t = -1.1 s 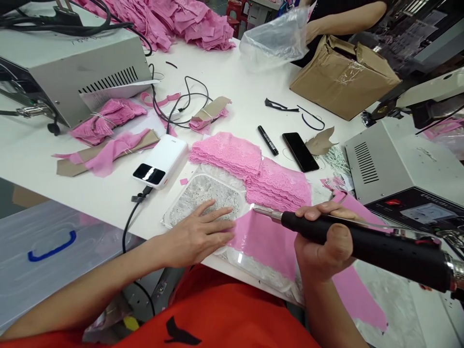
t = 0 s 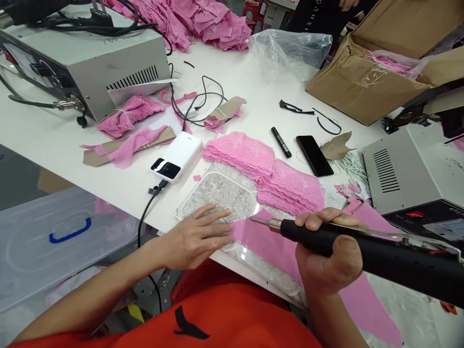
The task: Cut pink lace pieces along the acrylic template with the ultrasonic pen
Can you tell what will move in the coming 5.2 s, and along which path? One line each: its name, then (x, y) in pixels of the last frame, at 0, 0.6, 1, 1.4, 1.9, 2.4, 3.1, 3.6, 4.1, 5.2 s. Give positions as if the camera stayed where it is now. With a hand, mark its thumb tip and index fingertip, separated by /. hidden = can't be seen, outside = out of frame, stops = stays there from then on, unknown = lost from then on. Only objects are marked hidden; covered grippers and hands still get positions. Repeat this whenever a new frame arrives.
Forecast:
black ultrasonic pen: (378, 258) (360, 259) (350, 257) (390, 261) (435, 272) (426, 264) outside outside outside outside
left hand: (217, 243)/(234, 241) (214, 245)/(232, 245) (215, 245)/(232, 245) (215, 243)/(233, 242) (252, 237)/(264, 228) (253, 234)/(263, 225) (250, 232)/(265, 224) (250, 230)/(267, 224) (251, 232)/(269, 223) (284, 286)/(294, 279)
right hand: (340, 235)/(336, 225) (328, 238)/(323, 227) (311, 237)/(310, 226) (344, 235)/(339, 225) (390, 243)/(388, 235) (377, 235)/(378, 231) (409, 255)/(411, 247) (458, 272)/(453, 264) (452, 278)/(446, 267) outside/(463, 285)

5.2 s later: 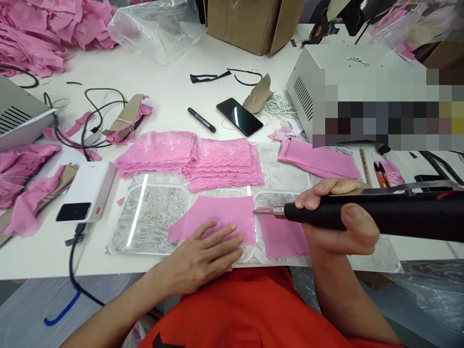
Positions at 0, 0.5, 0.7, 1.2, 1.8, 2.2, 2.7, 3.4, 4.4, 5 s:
black ultrasonic pen: (388, 215) (393, 218) (402, 233) (394, 238) (434, 235) (430, 233) (425, 233) (420, 229) (402, 223) (400, 221)
left hand: (230, 266)/(241, 252) (230, 267)/(240, 254) (230, 264)/(241, 254) (230, 265)/(241, 253) (260, 258)/(269, 243) (261, 257)/(272, 245) (262, 251)/(271, 237) (265, 251)/(274, 230) stops
right hand: (345, 203)/(336, 194) (352, 207)/(340, 196) (369, 226)/(351, 210) (350, 232)/(340, 216) (388, 220)/(373, 206) (377, 218)/(364, 206) (374, 215)/(364, 201) (371, 212)/(364, 198) (358, 209)/(348, 195) (357, 207)/(355, 197)

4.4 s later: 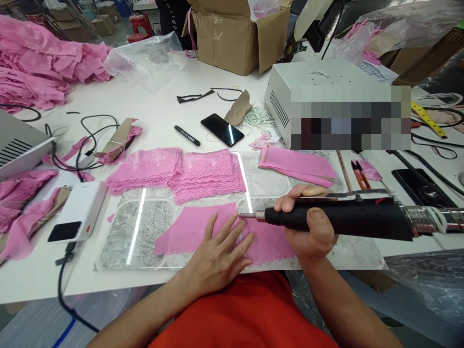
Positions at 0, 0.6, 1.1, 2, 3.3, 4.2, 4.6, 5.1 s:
black ultrasonic pen: (342, 218) (342, 217) outside outside outside outside outside outside
left hand: (249, 257)/(253, 236) (247, 255)/(253, 236) (252, 249)/(256, 231) (252, 246)/(256, 229) (269, 263)/(277, 250) (268, 264)/(273, 248) stops
right hand: (309, 209)/(303, 196) (309, 207)/(308, 198) (417, 227)/(411, 215) (410, 221)/(411, 210) outside outside outside outside/(461, 240)

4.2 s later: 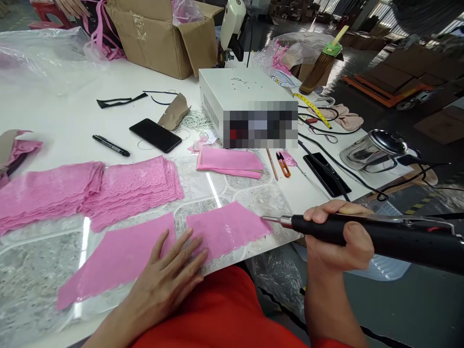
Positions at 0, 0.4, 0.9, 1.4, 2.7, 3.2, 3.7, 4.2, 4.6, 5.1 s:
black ultrasonic pen: (388, 238) (375, 236) (349, 225) (339, 223) (267, 212) (251, 219) (223, 222) (156, 256) (137, 255) (146, 272)
left hand: (204, 273)/(209, 254) (204, 273)/(209, 254) (204, 274)/(208, 253) (203, 274)/(207, 255) (198, 275)/(197, 251) (197, 277)/(197, 251) (199, 280)/(197, 255) (194, 290)/(195, 269) (193, 290)/(194, 267) (194, 291)/(196, 270)
right hand: (346, 225)/(339, 217) (337, 223)/(334, 218) (323, 215)/(320, 209) (317, 213)/(315, 206) (276, 202)/(276, 197) (272, 204)/(271, 195) (254, 205)/(255, 197) (236, 221)/(231, 211) (226, 217)/(223, 210) (234, 229)/(232, 218)

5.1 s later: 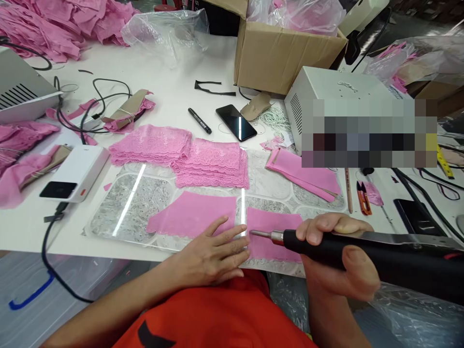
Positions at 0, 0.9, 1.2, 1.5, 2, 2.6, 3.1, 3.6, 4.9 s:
black ultrasonic pen: (384, 261) outside (422, 297) (379, 287) (325, 275) stops
pink lace piece: (193, 214) (193, 214) (193, 214) (193, 214) (196, 220) (199, 227) (198, 227) (194, 227) (125, 128)
pink lace piece: (278, 232) (278, 232) (276, 224) (273, 218) (210, 220) (203, 223) (200, 223) (197, 224) (128, 125)
left hand: (245, 272)/(249, 255) (270, 270)/(265, 266) (330, 265)/(318, 263) (326, 251)/(324, 257) (178, 203)/(182, 207) (155, 224)/(161, 223) (153, 225)/(158, 226) (150, 227)/(155, 227) (109, 132)/(113, 139)
right hand: (345, 245)/(337, 231) (397, 248)/(374, 218) unknown

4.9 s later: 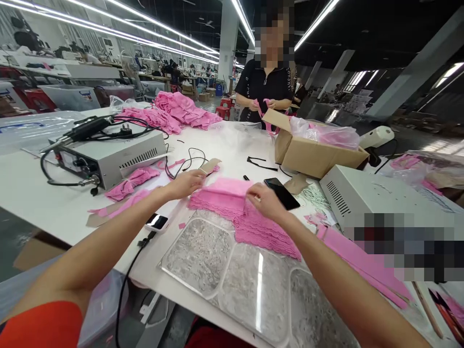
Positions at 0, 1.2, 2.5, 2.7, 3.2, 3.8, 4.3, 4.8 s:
pink lace piece: (228, 188) (222, 197) stops
pink lace piece: (228, 186) (222, 195) stops
pink lace piece: (265, 227) (267, 216) (259, 281) (256, 281) (257, 282) (269, 282) (274, 280) (313, 290)
pink lace piece: hidden (261, 217) (259, 281) (257, 281) (257, 281) (263, 280) (261, 282) (277, 293)
left hand: (204, 183)/(202, 188) (248, 210)/(249, 216) (227, 281)/(227, 279) (219, 279)/(218, 280) (219, 272)/(216, 279) (244, 306)/(235, 280) (227, 259)/(229, 262) (275, 267)/(281, 263)
right hand: (249, 193)/(249, 195) (268, 226)/(273, 221) (281, 315)/(269, 301) (280, 318)/(269, 301) (281, 319)/(268, 301) (285, 315)/(269, 297) (287, 315)/(272, 296) (276, 264)/(266, 256)

